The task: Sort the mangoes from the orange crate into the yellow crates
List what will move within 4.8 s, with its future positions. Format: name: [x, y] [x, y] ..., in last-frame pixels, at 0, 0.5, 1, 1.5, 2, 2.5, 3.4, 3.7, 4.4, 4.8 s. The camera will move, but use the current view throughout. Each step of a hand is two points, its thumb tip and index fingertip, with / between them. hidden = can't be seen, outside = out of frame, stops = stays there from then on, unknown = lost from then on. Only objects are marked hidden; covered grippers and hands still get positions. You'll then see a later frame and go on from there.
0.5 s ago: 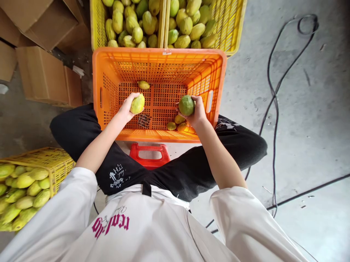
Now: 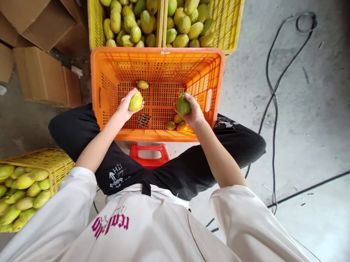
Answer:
pale yellow mango: [136, 102] [135, 102] [136, 105] [136, 106] [137, 108] [136, 108] [138, 109] [138, 109] [139, 108] [141, 109]
dark green mango: [183, 104] [189, 103] [181, 107] [184, 105] [180, 111] [180, 109] [179, 111] [180, 111] stops
left hand: [136, 85]/[140, 92] [133, 86]/[137, 92] [136, 90]/[140, 98] [140, 93]/[138, 97] [140, 94]/[141, 101] [141, 98]/[137, 100] [145, 97]/[142, 101] stops
right hand: [187, 92]/[183, 94] [196, 88]/[184, 94] [183, 95]/[180, 99] [189, 91]/[184, 96] [182, 97]/[179, 103] [180, 96]/[179, 100] [179, 97]/[178, 103] [180, 98]/[177, 103] [185, 97]/[184, 101] [185, 99]/[182, 103]

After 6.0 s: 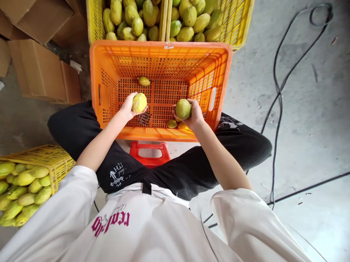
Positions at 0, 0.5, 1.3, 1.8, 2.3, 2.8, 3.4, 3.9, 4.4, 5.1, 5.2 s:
pale yellow mango: [139, 103] [139, 104] [139, 106] [139, 104] [139, 101] [140, 106] [143, 105] [141, 110] stops
dark green mango: [183, 109] [182, 109] [183, 110] [181, 112] [181, 111] [179, 112] [178, 111] [177, 114] [175, 115] [172, 120] [172, 121]
left hand: [139, 87]/[145, 96] [141, 91]/[141, 96] [146, 94]/[142, 97] [147, 93]/[143, 97] [140, 85]/[145, 94] [150, 96]/[144, 97] [145, 88]/[149, 99] [149, 100]/[147, 102] [151, 98]/[148, 102] [142, 98]/[145, 105] [144, 99]/[145, 105]
right hand: [186, 94]/[180, 100] [185, 95]/[180, 101] [183, 96]/[182, 102] [178, 100]/[181, 103] [184, 96]/[176, 102] [176, 100]/[180, 103] [181, 98]/[176, 104] [175, 104]/[176, 107] [174, 105]/[174, 109] [173, 111]/[170, 114] [172, 111]/[170, 114]

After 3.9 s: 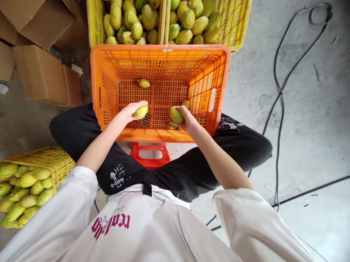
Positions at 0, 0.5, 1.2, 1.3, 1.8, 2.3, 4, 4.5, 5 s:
dark green mango: [176, 115] [174, 116] [172, 121] [171, 122] [179, 113] [194, 50] hidden hidden hidden
small yellowish mango: hidden hidden hidden hidden hidden [180, 116] [180, 116] [176, 112] [165, 109]
left hand: [148, 102]/[146, 104] [150, 100]/[147, 104] [142, 100]/[145, 107] [144, 101]/[145, 107] [141, 98]/[142, 103] [139, 102]/[144, 108] [174, 126]/[173, 122] [175, 128]/[173, 123] [169, 115]/[164, 108]
right hand: [175, 105]/[176, 109] [174, 106]/[173, 110] [173, 113]/[170, 115] [172, 113]/[169, 116] [180, 103]/[177, 106] [197, 56]/[184, 68] [175, 110]/[177, 113] [174, 105]/[175, 109] [170, 103]/[169, 101]

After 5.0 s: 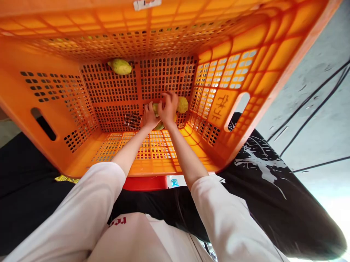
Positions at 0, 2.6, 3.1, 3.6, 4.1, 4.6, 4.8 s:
large yellow-green mango: [182, 105] hidden [169, 130] [145, 167] [143, 168] [145, 171] [149, 172]
bright yellow mango: [174, 119] [163, 125] [147, 133] [123, 145] [121, 142] [118, 143] [120, 147]
small yellowish mango: [156, 109] [124, 121] stops
left hand: [162, 114]/[155, 102] [167, 127]/[162, 124] unknown

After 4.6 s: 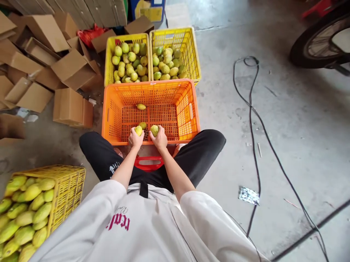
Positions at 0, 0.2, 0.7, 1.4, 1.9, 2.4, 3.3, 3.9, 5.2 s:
left hand: [143, 131]/[135, 128] [143, 133]/[137, 130] [133, 125]/[136, 128] [135, 127]/[136, 129] [138, 130]/[138, 129] [141, 130]/[141, 129] [136, 127]/[141, 128] stops
right hand: [150, 131]/[157, 126] [155, 127]/[157, 126] [158, 126]/[161, 124] [157, 125]/[152, 127] [157, 127]/[152, 129] [158, 128]/[153, 130] [161, 126]/[155, 129] [157, 128]/[152, 126] [155, 129]/[154, 128]

